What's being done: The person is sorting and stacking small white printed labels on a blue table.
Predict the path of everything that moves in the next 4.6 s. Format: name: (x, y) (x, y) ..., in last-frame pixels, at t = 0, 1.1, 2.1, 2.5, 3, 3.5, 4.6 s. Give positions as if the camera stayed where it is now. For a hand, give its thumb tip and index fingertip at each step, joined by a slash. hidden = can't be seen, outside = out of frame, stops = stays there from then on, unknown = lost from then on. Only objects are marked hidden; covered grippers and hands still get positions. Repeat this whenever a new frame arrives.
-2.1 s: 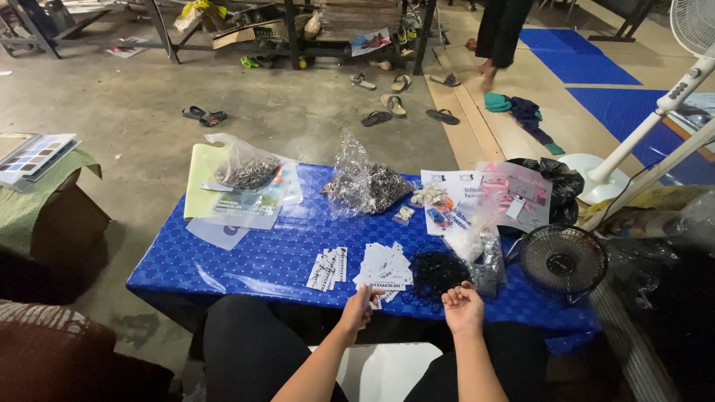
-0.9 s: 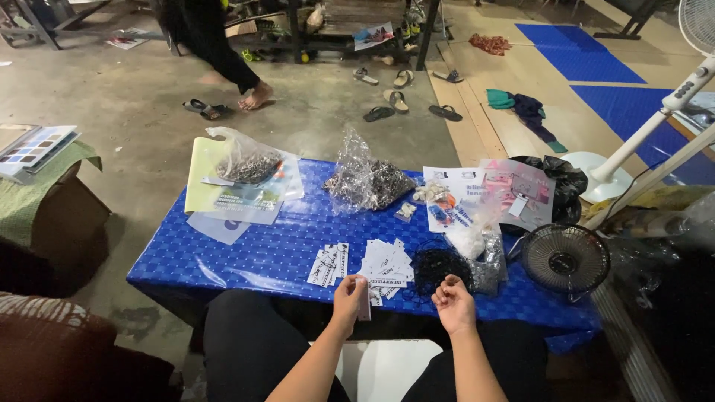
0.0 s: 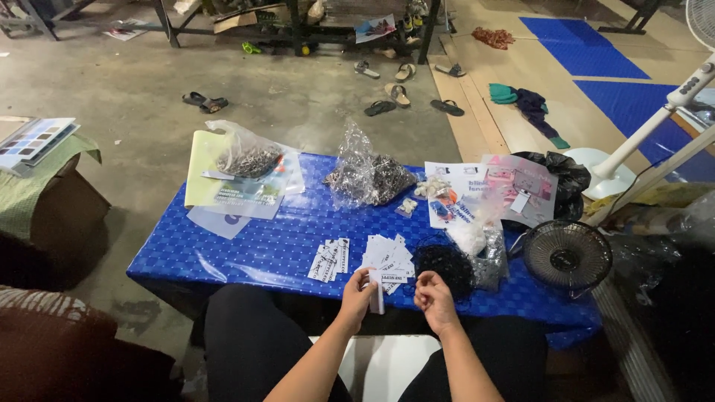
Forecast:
white printed label: (377, 294) (376, 299) (380, 298) (379, 319) (386, 322) (379, 310) (381, 293)
thin black string loop: (423, 284) (409, 283) (387, 291) (385, 293) (386, 289) (385, 291) (399, 275)
left hand: (375, 282)/(376, 269) (383, 300)/(390, 286) (383, 299)/(384, 289) (385, 298)/(390, 290) (385, 304)/(392, 289) (381, 299)/(388, 289) (395, 284)/(401, 275)
right hand: (420, 292)/(420, 279) (405, 289)/(405, 280) (391, 299)/(388, 300) (388, 298)/(389, 301) (390, 297)/(385, 293) (390, 297)/(386, 292) (402, 274)/(402, 269)

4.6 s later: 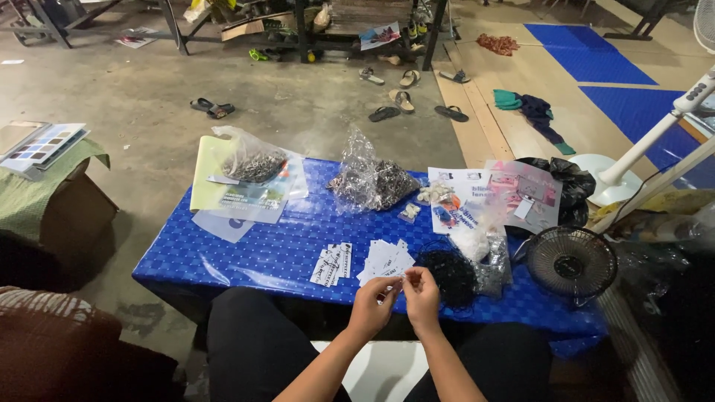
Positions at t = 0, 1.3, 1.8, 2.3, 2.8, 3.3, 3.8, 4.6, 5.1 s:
white printed label: (383, 297) (384, 297) (382, 298) (379, 299) (386, 300) (367, 308) (362, 304) (363, 301) (380, 309)
thin black string loop: (402, 279) (400, 281) (397, 283) (391, 291) (390, 294) (388, 288) (386, 287) (386, 285) (381, 291)
left hand: (397, 288)/(403, 280) (394, 287)/(405, 279) (393, 285)/(403, 283) (389, 295)/(396, 289) (380, 300)/(390, 290) (371, 283)/(377, 296) (362, 279)/(371, 288) (363, 280)/(369, 283) (375, 287)/(379, 296)
right hand: (405, 279)/(405, 274) (400, 287)/(398, 285) (398, 285)/(398, 287) (393, 293)/(388, 291) (392, 292)/(392, 296) (408, 286)/(408, 287) (417, 285)/(416, 283) (417, 285)/(415, 279) (391, 291)/(378, 291)

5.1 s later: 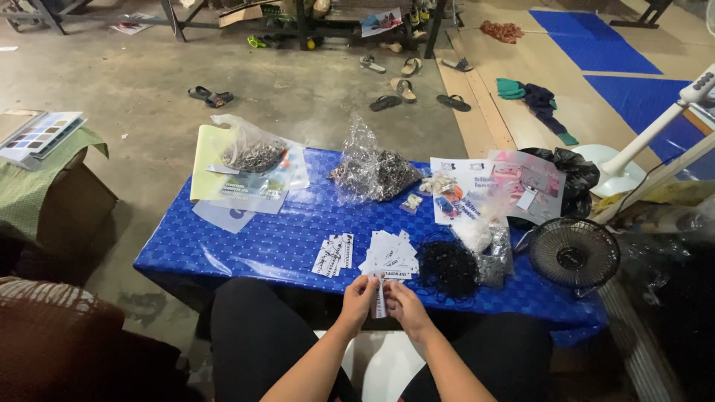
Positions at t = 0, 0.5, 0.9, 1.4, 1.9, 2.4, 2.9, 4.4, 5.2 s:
white printed label: (380, 300) (386, 305) (389, 306) (392, 300) (406, 285) (419, 280) (414, 283) (384, 308) (382, 305)
thin black string loop: (381, 283) (378, 286) (379, 286) (379, 282) (389, 289) (400, 298) (407, 302) (385, 292) (380, 289)
left hand: (375, 279)/(380, 287) (386, 287)/(378, 268) (384, 286)/(377, 288) (381, 280)/(377, 287) (383, 283)/(381, 284) (382, 294)/(381, 292) (400, 313)/(398, 312) (384, 288)/(388, 285) (375, 287)/(373, 281)
right hand: (392, 282)/(378, 282) (382, 296)/(382, 291) (387, 285)/(379, 290) (393, 282)/(382, 285) (409, 277)/(404, 269) (422, 274)/(417, 266) (418, 278)/(414, 271) (391, 304)/(387, 307) (396, 296)/(391, 299)

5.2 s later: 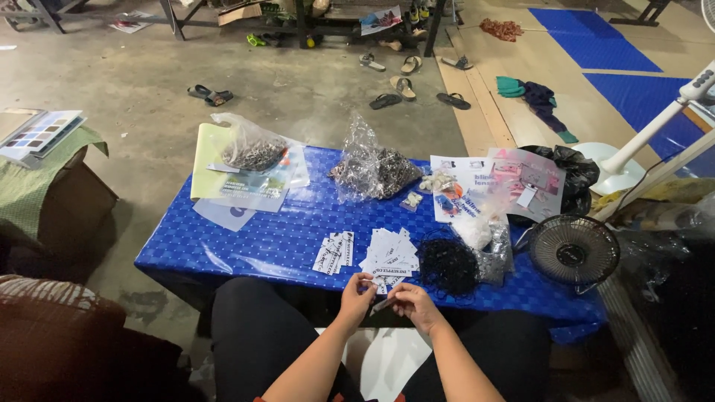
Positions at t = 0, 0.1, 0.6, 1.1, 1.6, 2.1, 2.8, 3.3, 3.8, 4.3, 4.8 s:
white printed label: (382, 305) (387, 296) (405, 264) (395, 268) (379, 270) (387, 280) (389, 276) (341, 240) (334, 253) stops
thin black string loop: (380, 288) (381, 287) (395, 283) (392, 288) (387, 286) (389, 299) (385, 293) hidden hidden hidden hidden
left hand: (375, 286)/(373, 280) (377, 288)/(376, 281) (376, 284)/(382, 278) (387, 290)/(388, 282) (377, 281)/(378, 281) (383, 297)/(380, 270) (383, 289)/(384, 291) (336, 254)/(335, 254) (333, 268)/(325, 256) (373, 290)/(382, 269) (380, 302)/(382, 280)
right hand: (396, 295)/(391, 298) (397, 290)/(391, 292) (414, 273)/(411, 266) (400, 280)/(400, 273) (404, 278)/(398, 273) (388, 287)/(386, 283) (388, 291)/(391, 275) (396, 288)/(394, 277) (400, 288)/(395, 279) (412, 287)/(407, 277) (396, 293)/(392, 274)

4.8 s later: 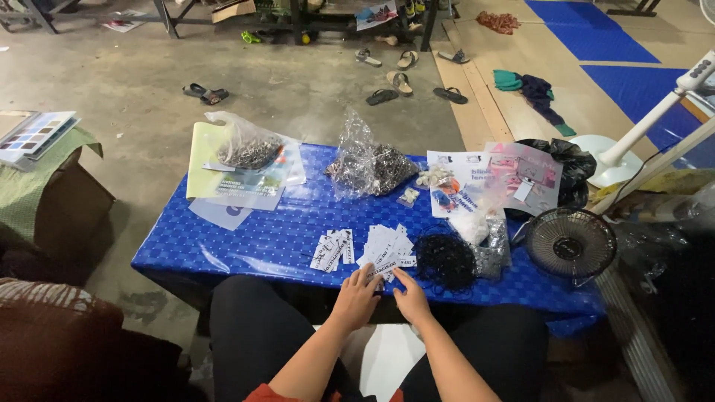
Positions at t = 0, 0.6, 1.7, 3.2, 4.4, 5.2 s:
white printed label: (385, 267) (381, 267) (380, 263) (379, 242) (409, 235) (396, 222)
thin black string loop: hidden hidden hidden (482, 197) (446, 247) (430, 244)
left hand: (379, 298)/(380, 276) (379, 291)/(385, 277) (366, 284)/(373, 277) (389, 250)/(379, 246) (420, 245)/(415, 241) (409, 233)/(402, 231)
right hand: (395, 289)/(391, 270) (401, 285)/(398, 270) (451, 268)/(451, 266) (492, 179)/(493, 176) (447, 241)/(459, 229) (428, 242)/(427, 239)

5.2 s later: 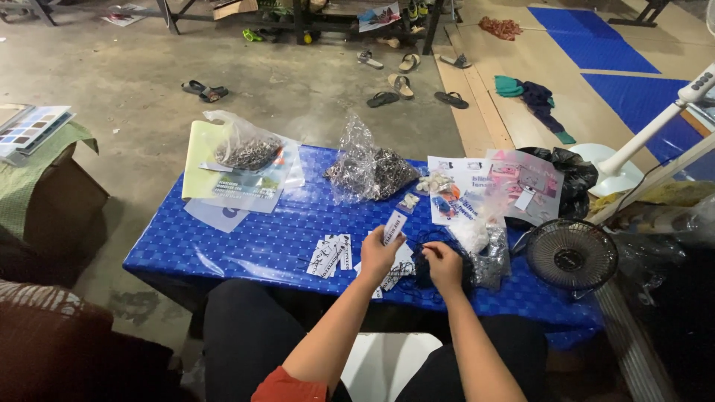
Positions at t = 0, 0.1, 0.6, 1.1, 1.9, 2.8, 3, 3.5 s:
white printed label: (393, 228) (386, 222) (373, 213) (388, 263) (366, 273) (387, 281) stops
thin black string loop: (427, 251) (433, 250) (451, 256) (399, 275) (413, 269) (402, 270) stops
left hand: (406, 240)/(399, 237) (402, 233)/(395, 231) (388, 224)/(382, 222) (399, 270)/(389, 269) (372, 285)/(365, 278) (383, 292)/(395, 273) (384, 294)/(396, 279) (388, 295)/(391, 278)
right hand: (425, 249)/(424, 246) (432, 249)/(432, 246) (450, 255)/(458, 244) (402, 262)/(397, 261) (434, 261)/(428, 260) (399, 277)/(394, 285) stops

